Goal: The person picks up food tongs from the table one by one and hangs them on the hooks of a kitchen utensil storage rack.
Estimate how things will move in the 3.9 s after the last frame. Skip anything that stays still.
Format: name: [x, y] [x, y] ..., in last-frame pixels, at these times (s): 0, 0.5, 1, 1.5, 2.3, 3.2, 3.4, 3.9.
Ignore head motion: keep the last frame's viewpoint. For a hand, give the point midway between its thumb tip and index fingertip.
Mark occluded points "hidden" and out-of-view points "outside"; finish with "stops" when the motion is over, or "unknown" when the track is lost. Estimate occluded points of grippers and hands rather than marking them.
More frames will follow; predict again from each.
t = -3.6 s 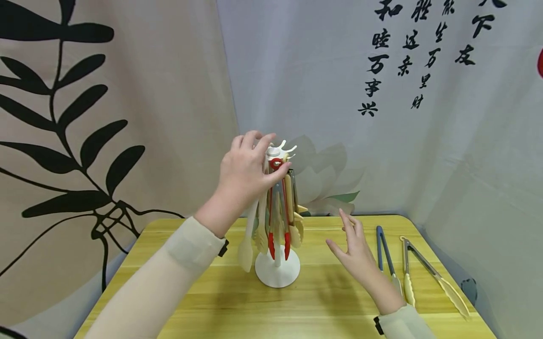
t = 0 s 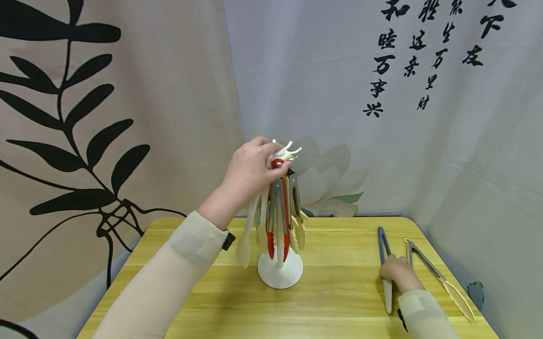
blue tongs with grey tips: [387, 262] [387, 262] [385, 259] [380, 255] [362, 244] [352, 234] [348, 232] [338, 223]
right hand: [382, 265] [382, 263] [381, 257] [374, 249] [354, 236] [343, 227] [340, 224] [330, 218]

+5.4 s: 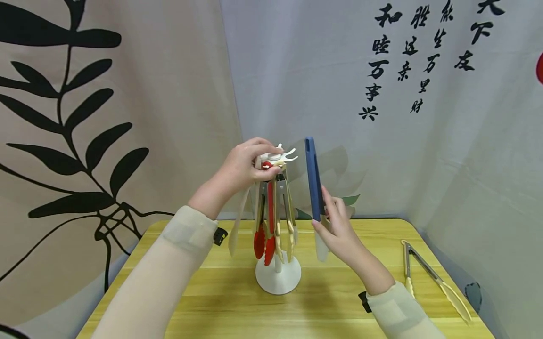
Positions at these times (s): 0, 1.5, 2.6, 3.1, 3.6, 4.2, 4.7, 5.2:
blue tongs with grey tips: [317, 200] [302, 190] [292, 191] [292, 194] [292, 196] stops
right hand: [312, 204] [297, 195] [289, 196] [290, 200] [290, 202] [290, 204] stops

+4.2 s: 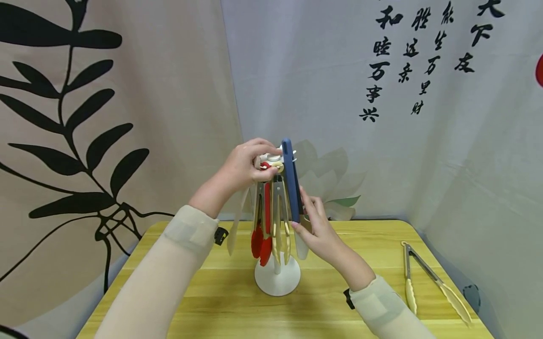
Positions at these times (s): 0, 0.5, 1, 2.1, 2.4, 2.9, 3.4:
right hand: [291, 205] [292, 207] [293, 209] [291, 213] [293, 216] [317, 222] [350, 234]

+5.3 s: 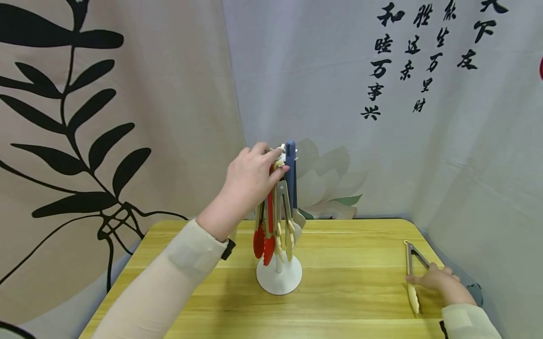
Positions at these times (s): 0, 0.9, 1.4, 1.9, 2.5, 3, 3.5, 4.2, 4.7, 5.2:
cream and steel tongs with slotted tips: [425, 276] [423, 275] [421, 271] [413, 263] [401, 253] [392, 246] [381, 241] [364, 233] [351, 226] [341, 220]
right hand: [412, 271] [411, 275] [411, 267] [403, 258] [391, 248] [382, 242] [371, 238] [355, 230] [342, 224] [332, 221]

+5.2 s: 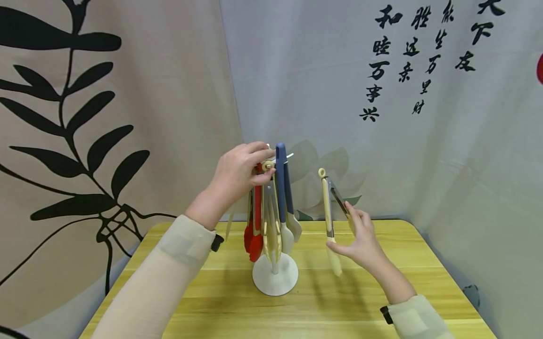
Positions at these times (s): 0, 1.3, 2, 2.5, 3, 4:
cream and steel tongs with slotted tips: [340, 222] [319, 205] [313, 203] [311, 203] [306, 205] [298, 207]
right hand: [331, 222] [311, 208] [307, 206] [304, 208] [300, 210] [291, 216]

